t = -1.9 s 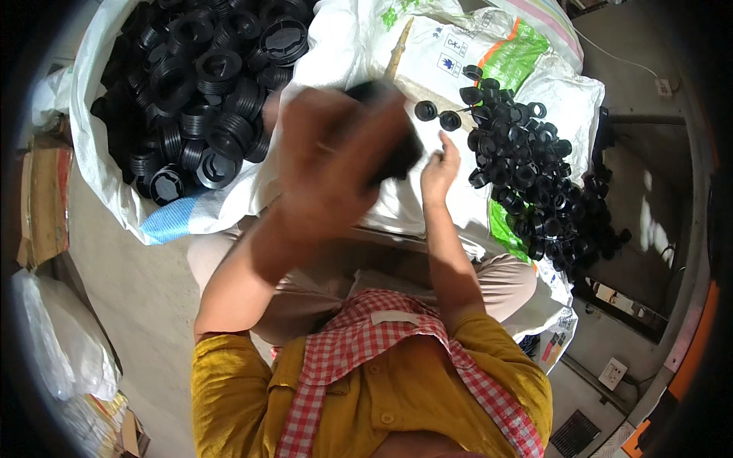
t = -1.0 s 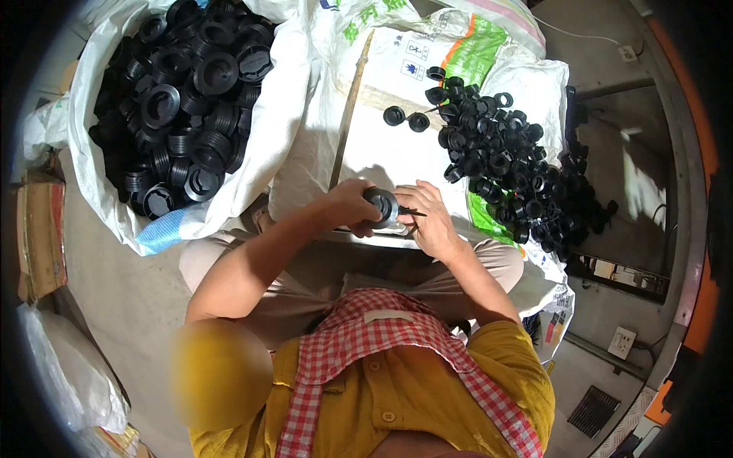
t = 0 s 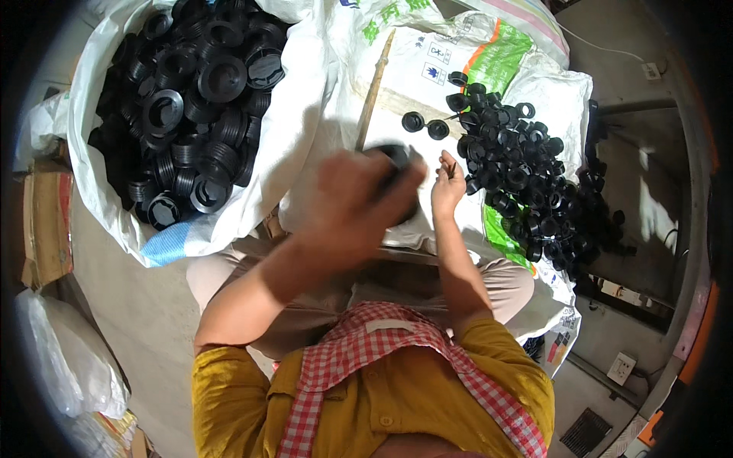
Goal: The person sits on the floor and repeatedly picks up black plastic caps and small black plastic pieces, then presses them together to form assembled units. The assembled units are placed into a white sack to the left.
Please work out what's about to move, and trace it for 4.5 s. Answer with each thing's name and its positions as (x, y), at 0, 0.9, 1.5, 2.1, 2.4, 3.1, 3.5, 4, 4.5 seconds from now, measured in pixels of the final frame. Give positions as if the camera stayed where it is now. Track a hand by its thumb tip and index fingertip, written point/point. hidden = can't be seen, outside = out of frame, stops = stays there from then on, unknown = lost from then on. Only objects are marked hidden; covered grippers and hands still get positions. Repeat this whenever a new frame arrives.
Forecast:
black threaded cap pair: (425, 126) (405, 162) (426, 271) (429, 247) (414, 220) (132, 98) hidden hidden hidden
bunch of thin black plastic sprues: (449, 169) (445, 193) (447, 236) (487, 250) (469, 214) (553, 285) hidden hidden hidden
left hand: (388, 203)/(414, 175) (389, 178)/(378, 136) (402, 245)/(415, 238) (425, 244)/(436, 211) (408, 213)/(423, 194) (153, 88)/(112, 75) (317, 91)/(318, 31) (434, 262)/(432, 243) (425, 265)/(429, 249)
right hand: (441, 164)/(441, 152) (429, 176)/(422, 169) (425, 252)/(414, 265) (464, 241)/(456, 234) (452, 193)/(443, 179) (553, 289)/(560, 279) (558, 328)/(568, 324) (587, 199)/(596, 194) (572, 156)/(589, 138)

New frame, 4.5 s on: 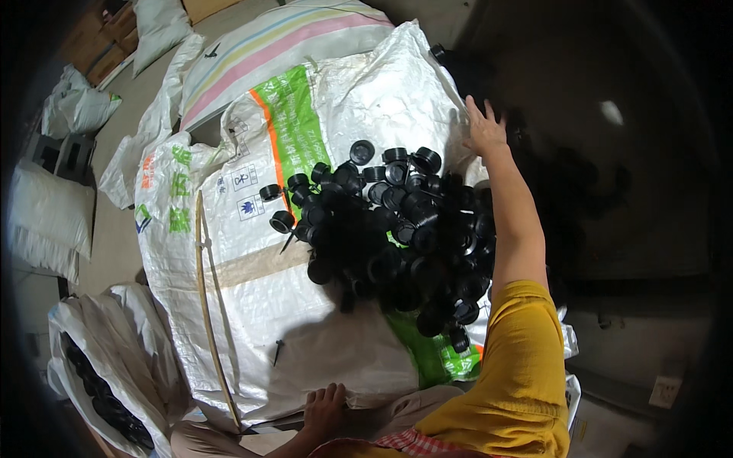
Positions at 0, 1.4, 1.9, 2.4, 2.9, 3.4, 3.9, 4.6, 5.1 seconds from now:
black threaded cap pair: hidden hidden hidden hidden (234, 209) (235, 282) (264, 394) outside (273, 437)
bunch of thin black plastic sprues: hidden hidden hidden hidden hidden hidden hidden outside (298, 433)
pile of black plastic caps: (389, 229) (348, 237) (333, 275) (336, 292) (309, 312) stops
left hand: (345, 404)/(341, 387) (354, 401)/(348, 385) (355, 402)/(348, 382) (356, 404)/(351, 386) (365, 399)/(357, 385) (365, 401)/(359, 383) (253, 403)/(259, 378) outside (269, 449)/(272, 428)
right hand: (466, 142)/(468, 97) (311, 160)/(322, 138) (256, 290)/(260, 273) (353, 200)/(360, 179) (229, 229)/(234, 193) (240, 308)/(235, 278) (267, 400)/(267, 385) outside (271, 417)/(263, 404)

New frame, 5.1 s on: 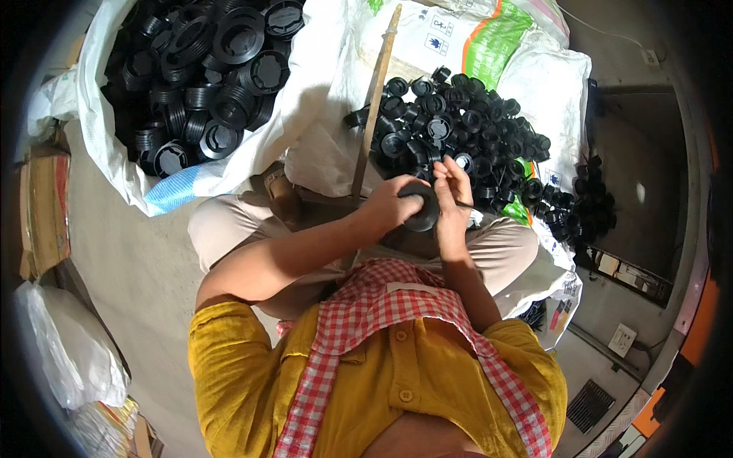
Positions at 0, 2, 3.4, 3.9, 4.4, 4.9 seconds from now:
black threaded cap pair: (418, 206) (433, 194) hidden hidden hidden hidden
black threaded cap pair: hidden hidden (402, 112) (415, 181) (422, 220) (447, 198)
bunch of thin black plastic sprues: (463, 205) (480, 188) hidden hidden (444, 230) (486, 199)
bamboo stick: (377, 97) (377, 97) (354, 89) (366, 94) stops
left hand: (426, 212)/(428, 193) (438, 189)/(452, 171) (355, 172)/(354, 163) (418, 180)/(422, 170) (411, 226)/(424, 209) (446, 198)/(460, 183)
right hand: (439, 181)/(439, 164) (457, 172)/(450, 167) (394, 117)/(401, 119) (442, 195)/(443, 178) (432, 234)/(433, 228) (477, 187)/(467, 197)

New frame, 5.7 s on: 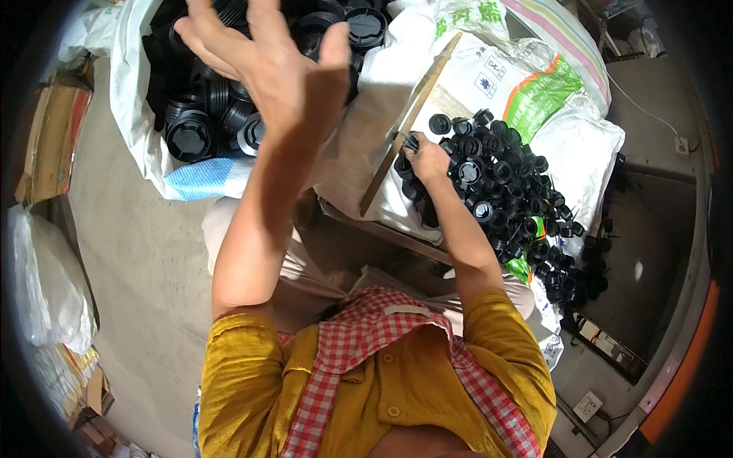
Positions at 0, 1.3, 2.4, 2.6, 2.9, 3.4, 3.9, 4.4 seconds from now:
black threaded cap pair: (410, 145) (437, 253) (460, 247) (461, 247) (381, 43) hidden hidden hidden
black threaded cap pair: hidden hidden hidden hidden (438, 169) (446, 213) (433, 246) (426, 266)
bunch of thin black plastic sprues: hidden (469, 265) (500, 246) (485, 221) (479, 232) (467, 252) (455, 270) (464, 272)
left hand: (333, 30)/outside (438, 268)/(439, 257) (467, 238)/(480, 231) (460, 234)/(468, 223) (380, 82)/(403, 42) (460, 183)/(457, 161) (426, 248)/(437, 235) (425, 272)/(449, 253)
right hand: (408, 152)/(417, 140) (454, 262)/(468, 251) (492, 231)/(483, 232) (473, 193)/(470, 186) (430, 166)/(435, 173) (453, 195)/(448, 209) (446, 267)/(457, 244) (441, 278)/(452, 260)

